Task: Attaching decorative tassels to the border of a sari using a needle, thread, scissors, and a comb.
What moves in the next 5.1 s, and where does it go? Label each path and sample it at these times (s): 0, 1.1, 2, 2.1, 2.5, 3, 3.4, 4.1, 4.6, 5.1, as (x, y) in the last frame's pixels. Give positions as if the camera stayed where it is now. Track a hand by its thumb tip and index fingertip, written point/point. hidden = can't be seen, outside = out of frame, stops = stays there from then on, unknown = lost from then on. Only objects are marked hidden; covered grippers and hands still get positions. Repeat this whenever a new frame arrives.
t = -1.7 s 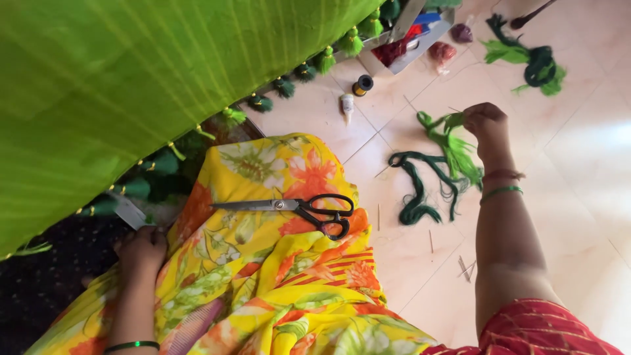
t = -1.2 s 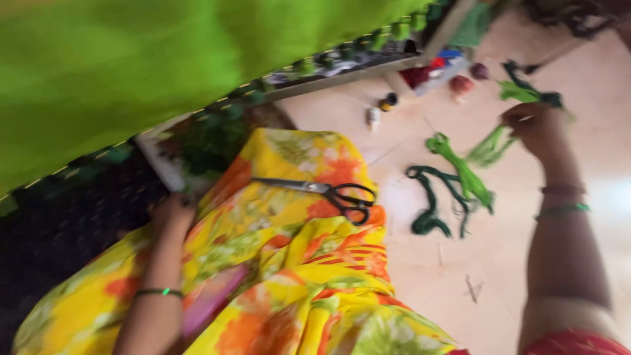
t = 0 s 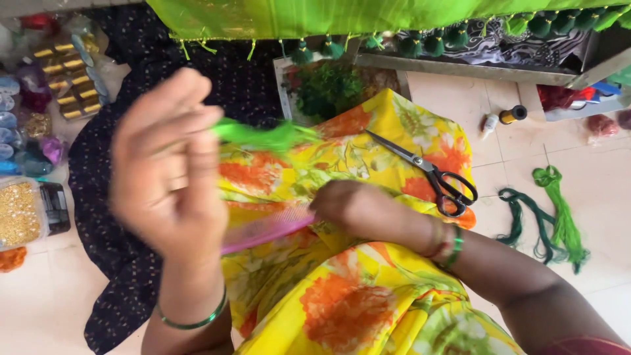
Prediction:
light green thread bundle with needle: (258, 136) (151, 85) (446, 153) (442, 154) (439, 149) (436, 161) (423, 164) (417, 164) (413, 164) (447, 155)
pink comb: (268, 229) (406, 168) (510, 208) (511, 190) (451, 130) (500, 126) (424, 147) (476, 134) (429, 162) (405, 199)
left hand: (214, 128)/(211, 122) outside (403, 134)/(410, 132) (389, 137)/(393, 135) (391, 163)/(396, 159) (390, 176)/(389, 180) (373, 169)/(373, 173) (363, 170)/(361, 173) (363, 168)/(362, 172) (378, 146)/(374, 142)
right hand: (328, 218)/(318, 212) (434, 175)/(428, 166) (492, 171)/(483, 172) (504, 165)/(496, 168) (488, 159)/(495, 149) (498, 161)/(497, 159) (475, 162)/(481, 156) (480, 167)/(484, 157) (470, 188)/(466, 171) (451, 181)/(448, 165)

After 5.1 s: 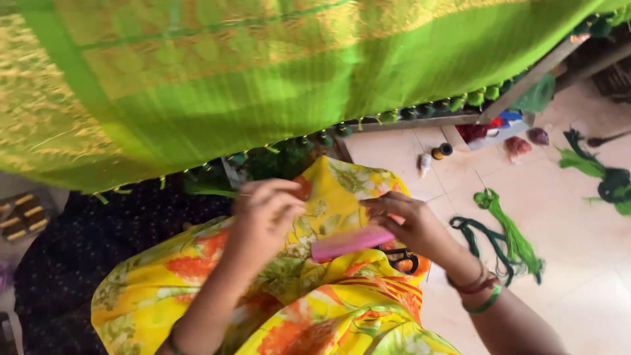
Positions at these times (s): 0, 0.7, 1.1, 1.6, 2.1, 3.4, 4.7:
light green thread bundle with needle: (369, 197) (414, 174) (447, 164) (387, 194) hidden (398, 192) (384, 183)
left hand: (298, 206)/(294, 203) (334, 207)/(331, 207) (357, 149)/(351, 137) (372, 166)/(370, 159) (386, 190)/(384, 184) (399, 173)/(413, 172) (383, 154)/(391, 157)
right hand: (376, 222)/(369, 208) (569, 116)/(549, 118) (472, 143)/(470, 136) (414, 171)/(412, 162) (415, 177)/(405, 168) (429, 179)/(426, 176) (419, 162)/(419, 168)

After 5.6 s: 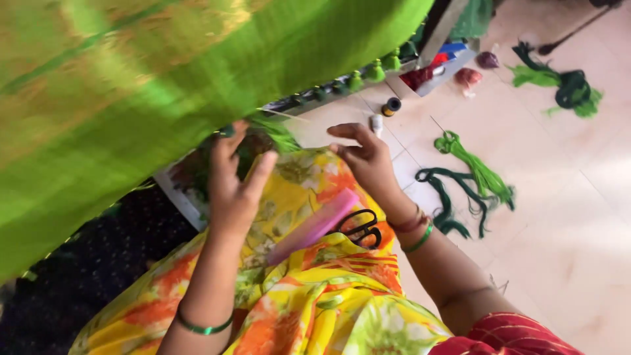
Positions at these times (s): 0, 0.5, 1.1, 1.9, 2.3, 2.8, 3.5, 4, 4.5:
gold thread spool with black ends: (391, 106) (391, 104) (323, 147) (221, 232) (239, 156) (241, 136) (111, 325) (242, 130) (255, 133)
left hand: (270, 156)/(246, 130) (241, 198)/(232, 184) (252, 213)/(248, 204) (165, 230)/(190, 222) (109, 266)/(119, 250) (148, 260)/(147, 257) (170, 268)/(180, 250) (147, 253)/(149, 251) (153, 249)/(151, 249)
right hand: (337, 144)/(338, 131) (390, 111)/(386, 99) (340, 146)/(329, 131) (238, 225)/(225, 208) (240, 145)/(237, 141) (233, 123)/(234, 112) (140, 318)/(129, 300) (234, 115)/(233, 112) (248, 115)/(247, 113)

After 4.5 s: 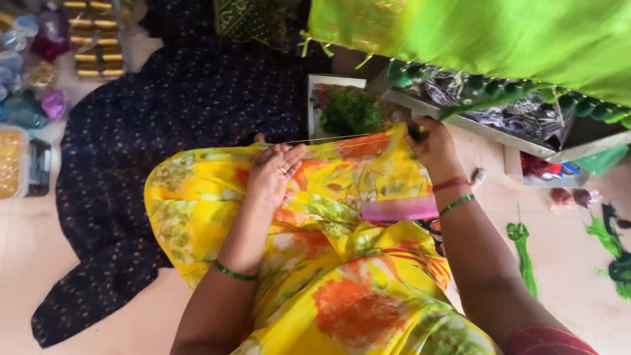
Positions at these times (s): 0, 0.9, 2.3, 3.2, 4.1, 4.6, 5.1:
gold thread spool with black ends: (417, 133) (411, 99) (361, 180) (343, 205) (338, 236) (417, 117) (342, 258)
length of gold thread: (345, 141) (337, 139) hidden hidden hidden (326, 148) hidden
left hand: (279, 151)/(280, 150) (279, 157)/(278, 167) (306, 164)/(316, 172) (323, 166)/(325, 172) (336, 180)/(344, 178) (261, 146)/(259, 151) (348, 189)/(350, 197)
right hand: (423, 116)/(423, 114) (413, 94)/(406, 94) (361, 196)/(351, 177) (360, 198)/(344, 178) (354, 237)/(336, 204) (422, 111)/(423, 105) (363, 260)/(335, 237)

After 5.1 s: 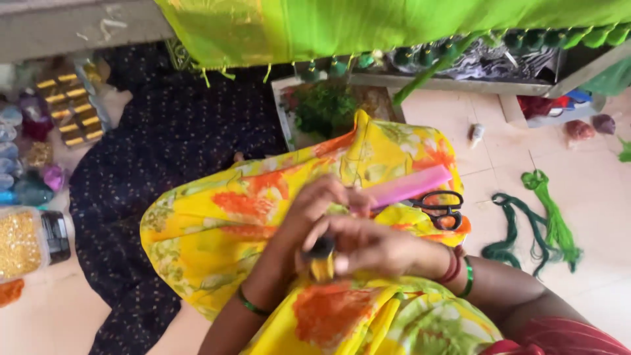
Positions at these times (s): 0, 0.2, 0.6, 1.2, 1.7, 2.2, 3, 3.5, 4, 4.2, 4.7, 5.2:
black-handled scissors: (426, 206) (426, 206) (426, 206) (426, 206) (438, 201) (466, 247) (397, 215) (423, 194) (406, 158) (403, 148) (414, 149) (413, 209)
gold thread spool with black ends: (321, 260) (364, 216) (373, 248) (462, 190) (467, 193) stops
length of gold thread: hidden hidden hidden (320, 175) (329, 167) (334, 172) (343, 178) (325, 185) (333, 153) (339, 155) (341, 143) (294, 182)
left hand: (323, 190)/(327, 198) (343, 231)/(358, 211) (313, 193)/(313, 198) (269, 174)/(278, 175) (283, 162)/(291, 167) (288, 159)/(301, 164) (331, 192)/(341, 193) (315, 176)/(323, 180) (321, 143)/(329, 146) (323, 154)/(330, 158) (317, 168)/(323, 170) (282, 185)/(283, 182)
right hand: (340, 258)/(312, 241) (370, 229)/(351, 214) (383, 276)/(362, 263) (459, 186)/(469, 180) (432, 231)/(423, 215) (479, 267)/(469, 252) (446, 265)/(443, 226) (454, 242)/(468, 211) (405, 202)/(430, 178) (395, 190)/(420, 176) (400, 176)/(415, 177) (435, 239)/(424, 220)

